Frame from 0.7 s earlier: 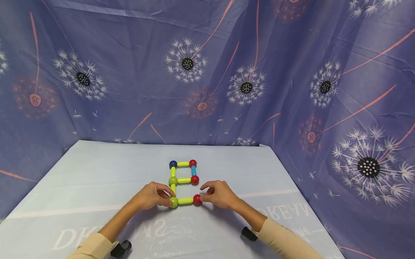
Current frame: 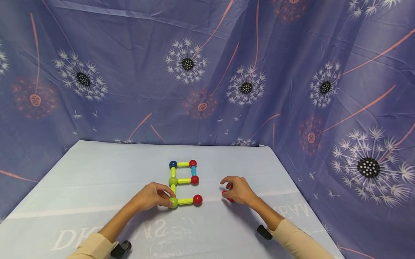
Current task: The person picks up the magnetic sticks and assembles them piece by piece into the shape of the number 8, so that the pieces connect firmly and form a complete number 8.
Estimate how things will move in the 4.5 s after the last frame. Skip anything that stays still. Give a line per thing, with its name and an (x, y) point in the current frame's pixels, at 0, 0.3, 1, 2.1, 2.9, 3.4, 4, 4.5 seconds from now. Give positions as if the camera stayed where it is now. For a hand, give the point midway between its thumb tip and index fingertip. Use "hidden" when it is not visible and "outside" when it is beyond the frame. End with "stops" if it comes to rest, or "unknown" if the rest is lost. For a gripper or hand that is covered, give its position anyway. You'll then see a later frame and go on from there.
red magnetic stick: (228, 196) (227, 195) (227, 194) (208, 183) (199, 185) (197, 188) stops
right hand: (222, 192) (224, 195) (225, 198) (205, 185) (197, 185) stops

